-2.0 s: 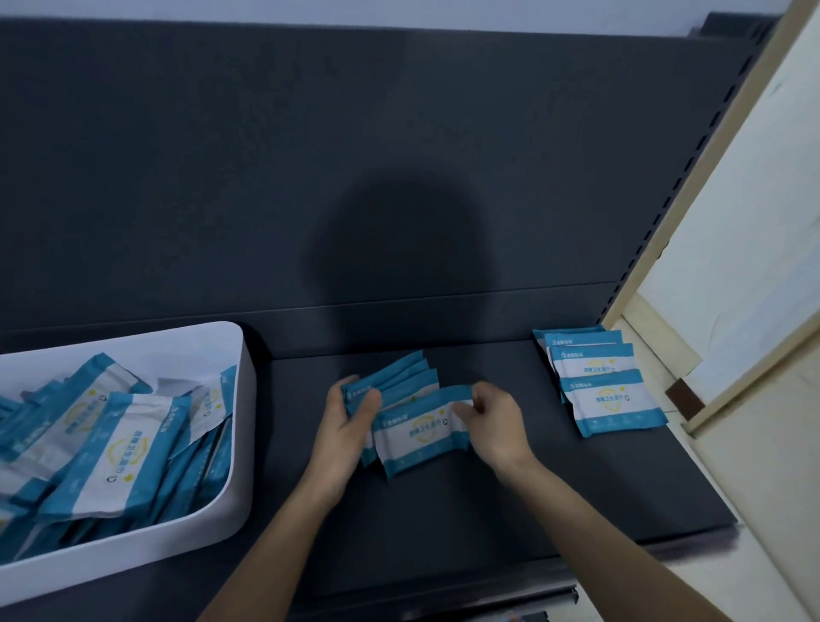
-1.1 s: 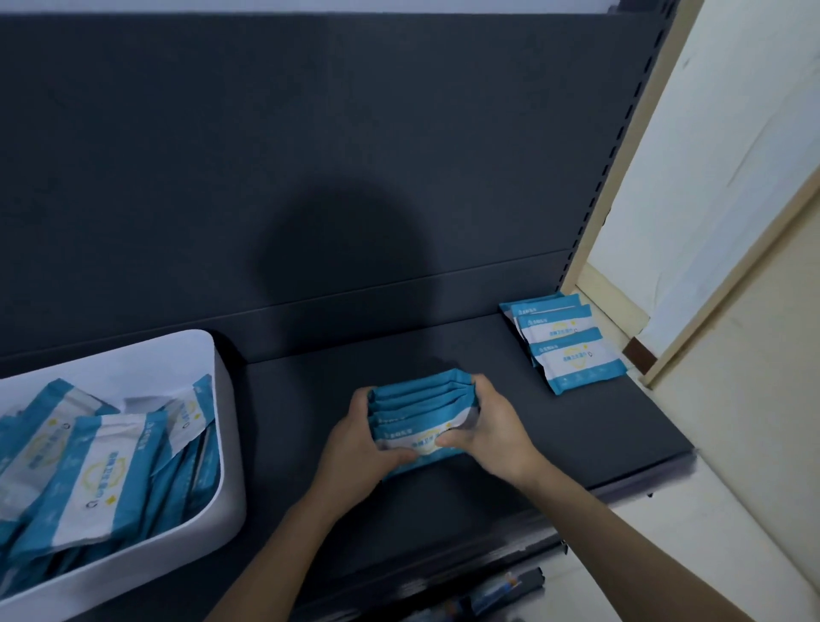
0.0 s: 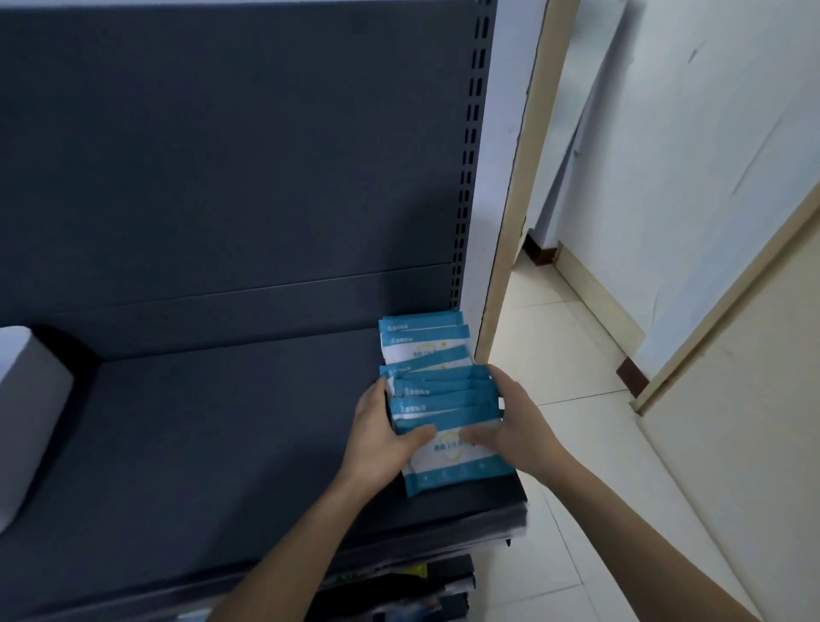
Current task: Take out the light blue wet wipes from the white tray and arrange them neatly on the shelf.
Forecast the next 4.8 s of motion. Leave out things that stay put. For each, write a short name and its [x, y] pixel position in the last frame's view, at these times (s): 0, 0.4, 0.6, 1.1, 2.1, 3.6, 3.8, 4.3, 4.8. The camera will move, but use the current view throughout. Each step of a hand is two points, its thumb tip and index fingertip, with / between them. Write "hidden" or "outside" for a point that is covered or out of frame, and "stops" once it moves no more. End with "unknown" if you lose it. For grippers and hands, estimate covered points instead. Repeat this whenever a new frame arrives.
stack of light blue wet wipe packs: [447, 428] [451, 435] [453, 439] [455, 455] [452, 452] [452, 449] stops
left hand: [433, 424]/[418, 382] [423, 381]/[404, 348] [416, 383]/[409, 350] [426, 394]/[399, 354] [395, 346]/[383, 340] [405, 369]/[410, 350] [422, 375]/[403, 346] [435, 481]/[395, 396] [335, 474]/[324, 411]
right hand: [455, 425]/[468, 370] [459, 386]/[459, 363] [459, 381]/[460, 358] [454, 393]/[465, 352] [471, 346]/[469, 331] [463, 353]/[455, 338] [460, 360]/[455, 335] [457, 463]/[472, 386] [398, 436]/[403, 395]

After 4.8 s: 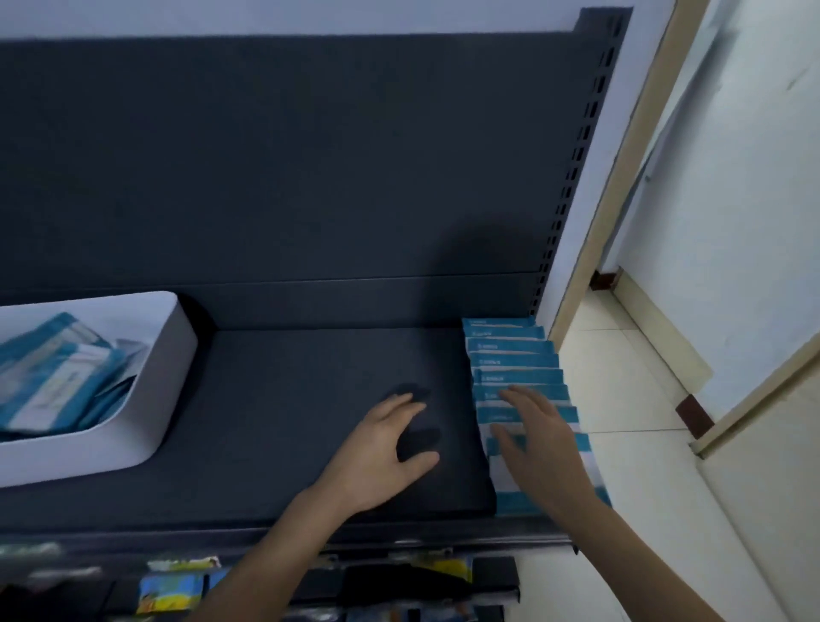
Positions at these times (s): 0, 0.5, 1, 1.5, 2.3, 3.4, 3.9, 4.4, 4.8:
bunch of light blue wet wipe packs: [36, 353] [36, 353] [36, 353] [35, 360] [74, 364] [76, 293] [185, 340] [292, 368] [341, 402]
left hand: [437, 449]/[425, 393] [151, 462]/[155, 425] outside [59, 357]/[36, 354] [44, 371]/[5, 353] outside [136, 316]/[148, 300] [270, 360]/[279, 334] [320, 392]/[331, 360]
right hand: [494, 424]/[498, 388] [252, 445]/[259, 412] [112, 393]/[111, 367] [124, 355]/[118, 354] [123, 358]/[127, 359] [26, 274]/[47, 270] [155, 338]/[198, 327] [323, 363]/[349, 350] [385, 404]/[394, 392]

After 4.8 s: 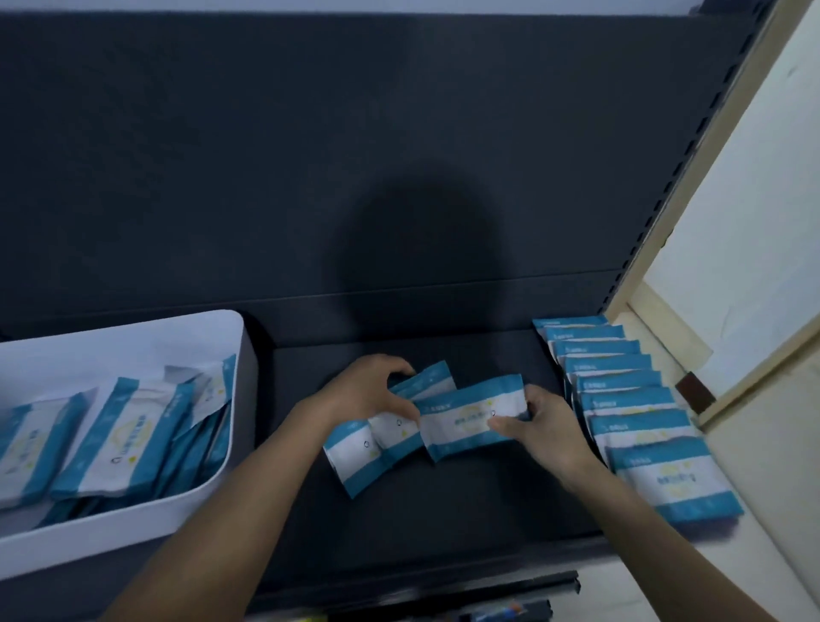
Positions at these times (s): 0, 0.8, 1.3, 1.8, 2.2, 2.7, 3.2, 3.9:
bunch of light blue wet wipe packs: [429, 421] [417, 424] [428, 430] [403, 400] [392, 419] [393, 438] [378, 438] [417, 405]
left hand: [423, 415]/[422, 377] [374, 375]/[373, 381] [410, 431]/[409, 358] [365, 385]/[354, 378] [374, 399]/[362, 391] [382, 439]/[366, 417] [353, 452]/[325, 429] [356, 413]/[329, 371]
right hand: [489, 421]/[496, 408] [490, 414]/[498, 407] [499, 427]/[510, 403] [463, 406]/[467, 393] [440, 427]/[447, 429] [405, 460]/[401, 412] [419, 450]/[403, 418] [447, 425]/[457, 415]

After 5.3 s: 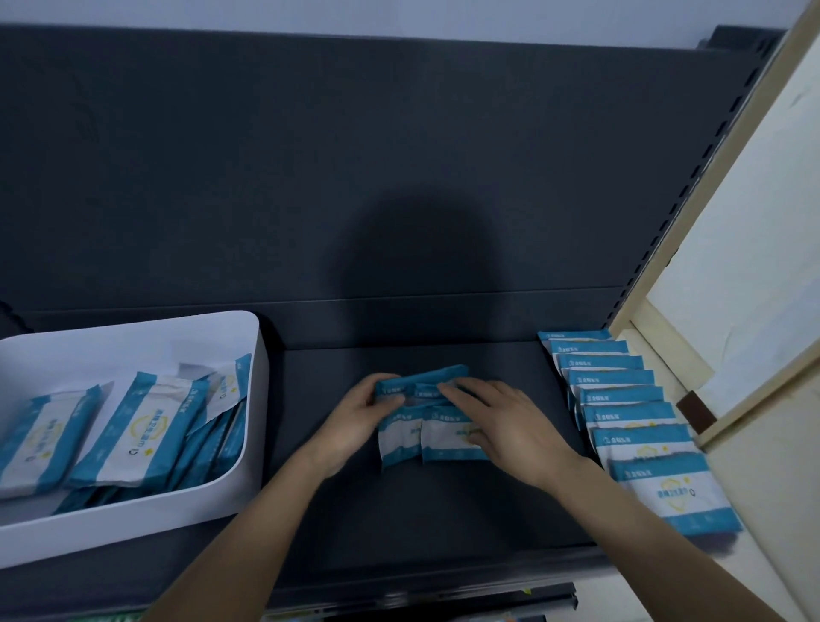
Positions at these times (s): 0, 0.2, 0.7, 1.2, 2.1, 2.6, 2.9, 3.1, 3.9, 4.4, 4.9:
bunch of light blue wet wipe packs: [427, 415] [437, 419] [443, 412] [449, 424] [490, 360] [496, 381] [498, 398] [494, 392] [502, 392] stops
left hand: [404, 393]/[407, 381] [440, 440]/[420, 386] [423, 422]/[419, 379] [447, 401]/[428, 382] [493, 361]/[471, 332] [488, 360]/[483, 333] [471, 354]/[473, 342] [469, 348]/[481, 346] [462, 366]/[478, 353] [474, 390]/[474, 388] [432, 386]/[434, 378]
right hand: [470, 441]/[444, 384] [462, 430]/[447, 372] [463, 429]/[478, 378] [454, 430]/[475, 377] [513, 350]/[524, 309] [495, 366]/[505, 318] [487, 373]/[502, 330] [479, 401]/[494, 345] [497, 436]/[502, 380] [498, 448]/[493, 396] [511, 447]/[485, 394]

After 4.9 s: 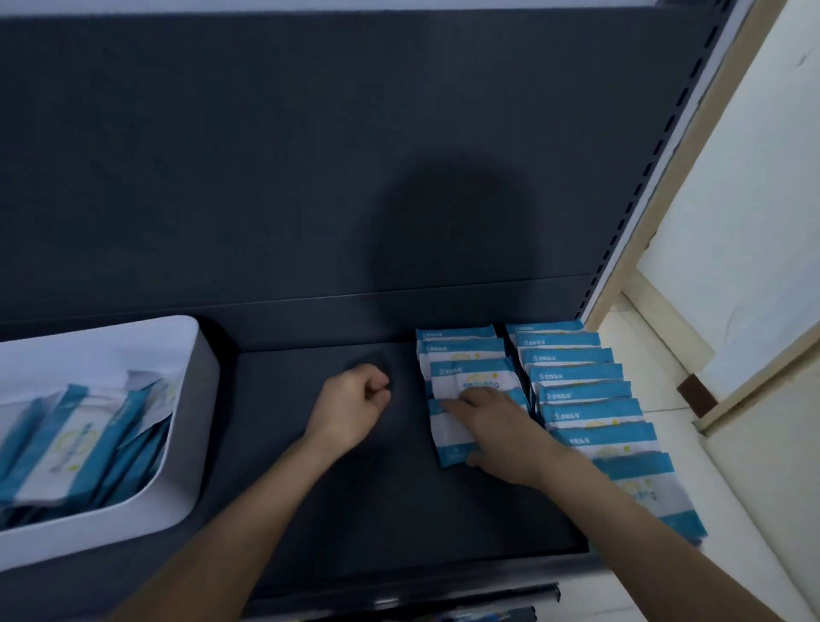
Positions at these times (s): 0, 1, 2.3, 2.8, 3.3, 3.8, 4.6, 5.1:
bunch of light blue wet wipe packs: hidden [32, 461] outside outside outside outside [82, 347] [289, 423]
bunch of light blue wet wipe packs: hidden [227, 434] [227, 434] [205, 446] [183, 448] [154, 430] [333, 323] [395, 427]
left hand: [383, 387]/[386, 378] [61, 410]/[67, 392] outside outside outside outside [135, 339]/[112, 310] [309, 419]/[293, 400]
right hand: [464, 450]/[440, 394] [166, 421]/[158, 383] [136, 394]/[134, 387] [70, 511]/[36, 453] [61, 508]/[32, 456] [56, 463]/[45, 436] [239, 320]/[258, 306] [378, 407]/[375, 405]

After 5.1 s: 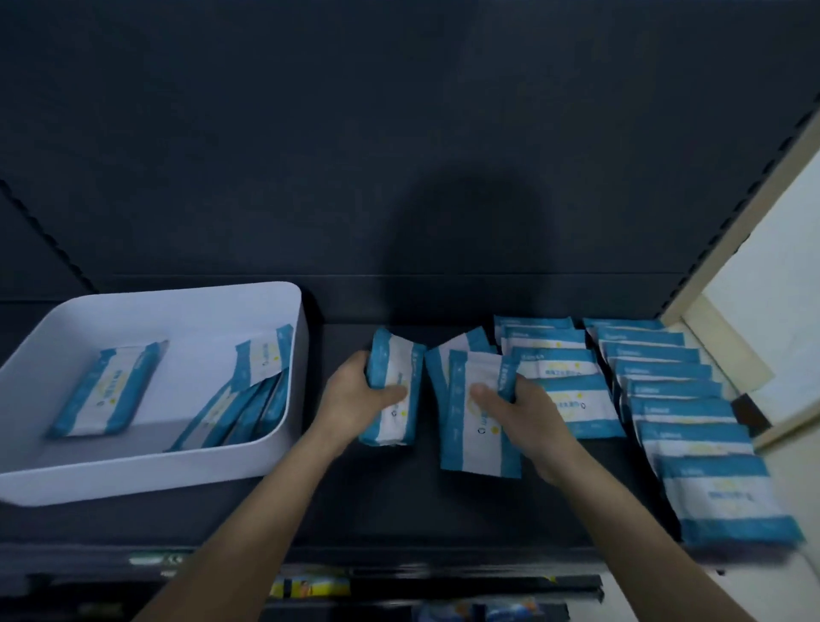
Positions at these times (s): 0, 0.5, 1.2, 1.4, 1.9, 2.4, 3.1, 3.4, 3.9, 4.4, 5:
bunch of light blue wet wipe packs: [393, 387] [391, 394] [374, 366] [401, 352] [412, 369] [376, 383] [387, 385] [388, 381] [372, 377] [383, 378] [421, 398]
bunch of light blue wet wipe packs: [475, 405] [465, 406] [457, 420] [457, 446] [457, 446] [461, 421] [447, 412] [444, 406] [431, 440] [456, 449] [433, 436]
left hand: [405, 387]/[394, 368] [357, 384]/[362, 367] [366, 386]/[351, 355] [390, 373]/[375, 342] [390, 341]/[391, 329] [359, 390]/[338, 362] [365, 405]/[361, 378] [389, 426]/[366, 385] [356, 394]/[337, 363] [365, 395]/[356, 365] [408, 440]/[394, 367]
right hand: [476, 381]/[471, 379] [464, 383]/[475, 388] [459, 393]/[499, 350] [426, 377]/[438, 356] [441, 368]/[430, 350] [451, 418]/[493, 400] [412, 458]/[394, 421] [409, 428]/[401, 398] [464, 423]/[430, 378] [449, 464]/[437, 417] [439, 437]/[464, 334]

